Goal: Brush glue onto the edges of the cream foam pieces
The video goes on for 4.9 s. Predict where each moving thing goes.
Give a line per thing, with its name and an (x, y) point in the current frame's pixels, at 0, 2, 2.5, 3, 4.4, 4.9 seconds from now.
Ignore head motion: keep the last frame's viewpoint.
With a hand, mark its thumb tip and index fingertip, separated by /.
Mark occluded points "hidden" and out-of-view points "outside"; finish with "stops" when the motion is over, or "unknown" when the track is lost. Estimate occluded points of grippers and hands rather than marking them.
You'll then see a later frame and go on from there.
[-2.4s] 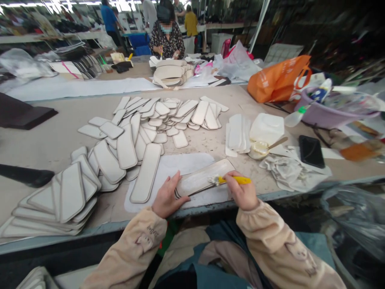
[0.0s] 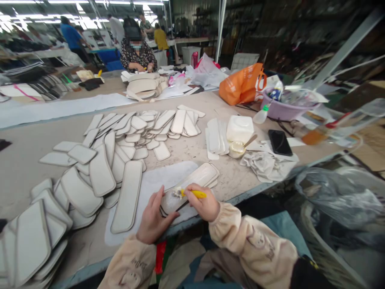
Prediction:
yellow-handled glue brush: (189, 193) (278, 161) (272, 162) (263, 161) (238, 163) (237, 165)
thin cream foam strip: (214, 135) (214, 135) (213, 133) (213, 135) (196, 187) (196, 193)
right hand: (187, 191)/(185, 196) (276, 159)/(269, 159) (268, 160)/(264, 159) (259, 160)/(254, 159) (227, 166)/(232, 163) (227, 168)/(232, 167)

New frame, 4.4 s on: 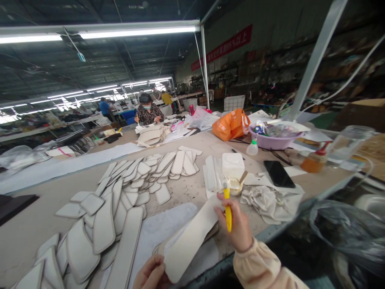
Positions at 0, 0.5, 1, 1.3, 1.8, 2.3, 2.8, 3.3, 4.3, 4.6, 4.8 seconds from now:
yellow-handled glue brush: (228, 206) (229, 207) (224, 211) (225, 211) (219, 207) stops
grey-edged cream foam panel: (179, 236) (179, 236) (179, 236) (179, 236) (179, 236) (179, 236) (179, 236) (179, 236) (179, 236) (190, 238) (189, 238)
thin cream foam strip: (193, 237) (186, 245) (179, 245) (181, 243) (181, 234) (183, 233) (185, 233) (185, 233) (187, 233) (186, 236) (186, 236)
right hand: (218, 209)/(223, 207) (220, 212)/(223, 210) (216, 212)/(220, 212) (216, 214)/(219, 209) (213, 211)/(214, 207) (214, 211)/(215, 211) stops

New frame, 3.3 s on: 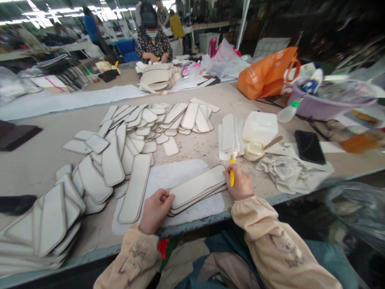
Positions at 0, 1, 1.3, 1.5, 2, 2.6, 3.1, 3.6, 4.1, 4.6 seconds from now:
yellow-handled glue brush: (233, 169) (235, 169) (233, 169) (232, 169) (232, 170) (232, 170) (200, 192) (225, 178) stops
left hand: (174, 194)/(170, 198) (173, 203)/(171, 193) (174, 207)/(175, 201) (174, 207)/(176, 202) (177, 215)/(179, 209) (175, 213)/(179, 209) (176, 212)/(179, 209) (176, 211)/(178, 209) (221, 207)/(213, 184) (186, 223)/(190, 204)
right hand: (227, 172)/(228, 170) (227, 172)/(230, 170) (227, 172)/(228, 171) (227, 173)/(228, 170) (227, 173)/(228, 170) (228, 173)/(228, 170) (193, 209)/(196, 197) (217, 183)/(218, 178) stops

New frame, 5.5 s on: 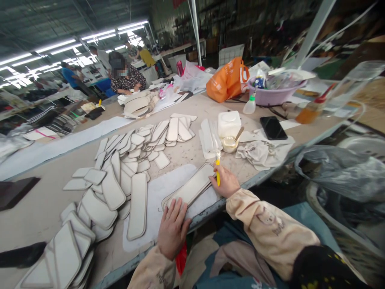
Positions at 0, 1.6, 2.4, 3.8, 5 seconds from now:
yellow-handled glue brush: (218, 169) (232, 161) (235, 158) (218, 169) (225, 159)
grey-edged cream foam panel: (192, 189) (201, 198) (212, 195) (199, 189) (180, 162)
thin cream foam strip: (192, 188) (201, 198) (212, 195) (199, 189) (180, 162)
left hand: (187, 220)/(187, 204) (201, 212)/(193, 212) (207, 215)/(215, 215) (198, 191)/(201, 189) (183, 151)/(182, 156)
right hand: (212, 177)/(213, 171) (216, 167)/(227, 161) (220, 163)/(231, 158) (205, 179)/(213, 171) (216, 166)/(222, 162)

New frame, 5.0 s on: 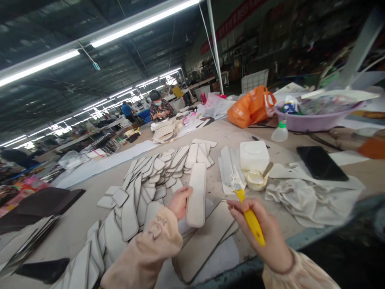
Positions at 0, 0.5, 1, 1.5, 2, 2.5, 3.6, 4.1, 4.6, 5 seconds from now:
yellow-handled glue brush: (248, 211) (260, 206) (265, 202) (272, 180) (262, 177) hidden (202, 239) (240, 213) (199, 254) (238, 217)
grey-edged cream foam panel: (197, 195) (192, 158) stops
thin cream foam strip: (197, 195) (192, 158) stops
left hand: (198, 188)/(197, 193) (190, 171)/(186, 168) (190, 269)/(185, 239) (185, 268)/(178, 240) (183, 270)/(178, 241) (183, 269)/(176, 241) (185, 275)/(170, 236) (185, 272)/(172, 236) (187, 276)/(172, 236) (186, 273)/(174, 237)
right hand: (235, 217)/(243, 214) (252, 206)/(250, 200) (261, 198)/(256, 196) (265, 174)/(269, 174) (256, 175)/(258, 178) unknown

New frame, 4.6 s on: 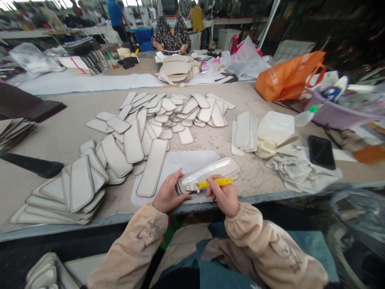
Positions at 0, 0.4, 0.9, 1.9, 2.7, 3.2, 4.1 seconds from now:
yellow-handled glue brush: (209, 184) (248, 168) (226, 177) (208, 180) (255, 162) (254, 165) (323, 164)
left hand: (190, 196)/(182, 168) (189, 194)/(183, 169) (190, 196)/(183, 170) (190, 196)/(184, 170) (189, 194)/(184, 170) (189, 194)/(184, 170) (189, 183)/(187, 167)
right hand: (210, 178)/(207, 184) (249, 163)/(243, 171) (227, 172)/(224, 175) (208, 175)/(205, 181) (257, 156)/(250, 161) (254, 160)/(247, 172) (323, 157)/(315, 158)

